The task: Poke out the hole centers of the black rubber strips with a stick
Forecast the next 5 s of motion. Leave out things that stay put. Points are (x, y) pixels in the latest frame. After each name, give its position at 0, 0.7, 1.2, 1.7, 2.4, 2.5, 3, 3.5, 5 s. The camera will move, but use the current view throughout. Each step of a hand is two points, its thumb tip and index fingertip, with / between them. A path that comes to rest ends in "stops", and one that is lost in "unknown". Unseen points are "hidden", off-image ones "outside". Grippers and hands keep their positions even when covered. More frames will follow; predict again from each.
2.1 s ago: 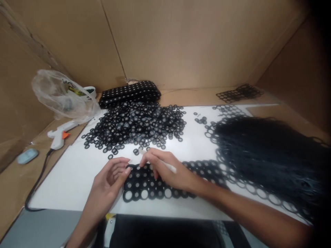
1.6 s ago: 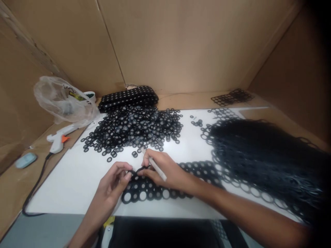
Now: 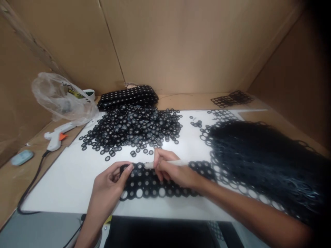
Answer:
white poking stick: (166, 164) (166, 161) (168, 163) (171, 163) (172, 167) (171, 169) (179, 165) (187, 165) (186, 167)
black perforated rubber strip: (167, 180) (166, 179) (161, 178) (160, 178) (159, 179) (159, 179) (159, 179) (159, 179) (147, 181)
left hand: (132, 166)/(130, 166) (130, 167)/(128, 165) (143, 173)/(144, 158) (146, 170)/(148, 162) (142, 165)/(142, 160) (142, 166)/(141, 161) (148, 165)/(148, 166) (147, 164)/(148, 165) (154, 165)/(152, 166)
right hand: (155, 164)/(156, 167) (158, 163)/(158, 164) (160, 158)/(156, 160) (159, 160)/(161, 172) (166, 167)/(163, 167) (165, 170)/(161, 170) (173, 163)/(171, 167) (176, 163)/(175, 169) (178, 166)/(176, 172)

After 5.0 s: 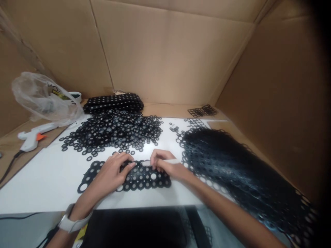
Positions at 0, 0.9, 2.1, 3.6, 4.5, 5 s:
white poking stick: (161, 163) (160, 168) (171, 166) (180, 170) (175, 170) (185, 172)
black perforated rubber strip: (127, 176) (125, 176) (119, 173) stops
left hand: (135, 161)/(134, 164) (141, 160)/(140, 164) (142, 160)/(143, 161) (155, 161)/(153, 162) (155, 160)/(153, 162) (161, 161)/(159, 163)
right hand: (154, 162)/(152, 166) (154, 166)/(151, 171) (162, 163)/(161, 168) (173, 166)/(169, 172) (171, 169)/(165, 173) (178, 168)/(173, 174)

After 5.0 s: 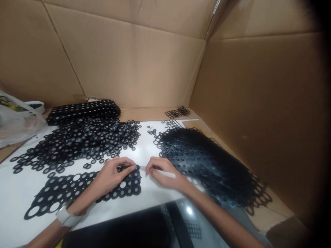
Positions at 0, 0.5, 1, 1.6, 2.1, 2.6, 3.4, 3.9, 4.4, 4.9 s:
white poking stick: (158, 172) (166, 169) (148, 173) (94, 179) (79, 194) (85, 191) (93, 190) (99, 185) (98, 184) (96, 192)
black perforated rubber strip: (87, 189) (89, 189) (90, 189) (95, 193) (98, 195) (97, 194) (94, 195) (90, 195) (86, 196) (83, 199)
left hand: (136, 166)/(136, 168) (135, 166)/(135, 168) (112, 162)/(115, 164) (48, 195)/(59, 183) (51, 200)/(53, 201) (47, 199)/(45, 203) (41, 196)/(40, 201) (34, 194)/(36, 199) (30, 195)/(30, 201) (20, 201)/(20, 207)
right hand: (152, 169)/(147, 176) (156, 163)/(148, 164) (137, 177)/(141, 179) (79, 174)/(85, 186) (74, 196)/(64, 205) (79, 195)/(69, 208) (87, 195)/(79, 206) (94, 189)/(86, 199) (91, 189)/(80, 202) (89, 195)/(77, 208)

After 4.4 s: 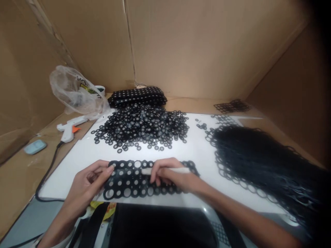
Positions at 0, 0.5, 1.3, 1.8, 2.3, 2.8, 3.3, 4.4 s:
white poking stick: (165, 171) (164, 178) (164, 179) (172, 176) (180, 175) (182, 174) (186, 175) (191, 177)
black perforated rubber strip: (152, 178) (148, 179) (151, 179) (151, 178) (151, 178) (151, 179) (151, 179) (146, 175)
left hand: (116, 166)/(111, 169) (109, 168)/(105, 172) (143, 177)/(148, 158) (146, 171)/(142, 173) (145, 170)/(141, 170) (145, 170)/(140, 171) (143, 169)/(138, 172) (160, 180)/(155, 166)
right hand: (159, 173)/(153, 184) (158, 179)/(150, 188) (157, 180)/(145, 187) (166, 177)/(159, 176) (172, 176)/(166, 174) (175, 176)/(168, 175) (174, 174)/(174, 178) (184, 180)/(180, 181)

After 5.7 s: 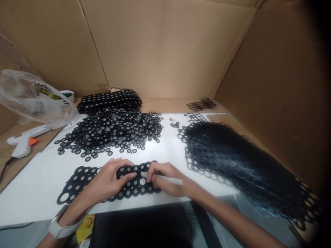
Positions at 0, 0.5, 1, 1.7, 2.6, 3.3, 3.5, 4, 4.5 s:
white poking stick: (161, 178) (172, 179) (171, 182) (176, 182) (172, 179) (186, 182) (189, 184) (181, 185) (183, 182)
black perforated rubber strip: (113, 182) (113, 183) (113, 184) (112, 184) (110, 186) (110, 187) (110, 187) (110, 186) (117, 191)
left hand: (137, 172)/(135, 169) (136, 173)/(137, 167) (144, 174)/(141, 170) (147, 173)/(145, 165) (148, 171)/(147, 169) (158, 176)/(153, 171) (160, 175)/(156, 169) (158, 173)/(156, 171) (163, 173)/(163, 168)
right hand: (155, 179)/(150, 183) (162, 178)/(158, 183) (164, 181)/(157, 186) (167, 179)/(164, 184) (160, 179)/(161, 179) (172, 181)/(175, 183) (176, 181)/(178, 183) (169, 180)/(170, 184) (167, 182)/(178, 184)

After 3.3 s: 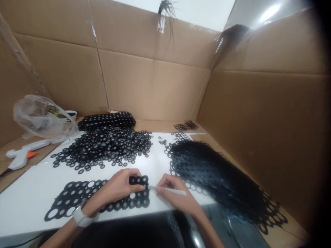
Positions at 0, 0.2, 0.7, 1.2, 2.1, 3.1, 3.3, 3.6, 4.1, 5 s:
white poking stick: (167, 189) (170, 191) (164, 193) (165, 189) (146, 189) (108, 206) (119, 196) (121, 197) (127, 194) (128, 196)
black perforated rubber strip: (100, 196) (100, 196) (101, 195) (107, 197) (134, 193) (132, 192) (130, 192) (130, 191) (126, 192) (119, 192)
left hand: (145, 185)/(141, 182) (146, 185)/(144, 180) (144, 183)/(143, 182) (148, 181)/(149, 178) (96, 202)/(94, 198) (92, 196)/(88, 200) (90, 196)/(86, 200) (92, 194)/(87, 200) (88, 193)/(83, 196) (75, 197)/(75, 198)
right hand: (155, 188)/(158, 191) (159, 189)/(161, 192) (153, 188)/(154, 193) (151, 189)/(161, 191) (139, 178)/(127, 182) (107, 203)/(102, 210) (118, 194)/(111, 203) (120, 194)/(115, 204) (127, 191)/(123, 199) (127, 193)/(122, 202)

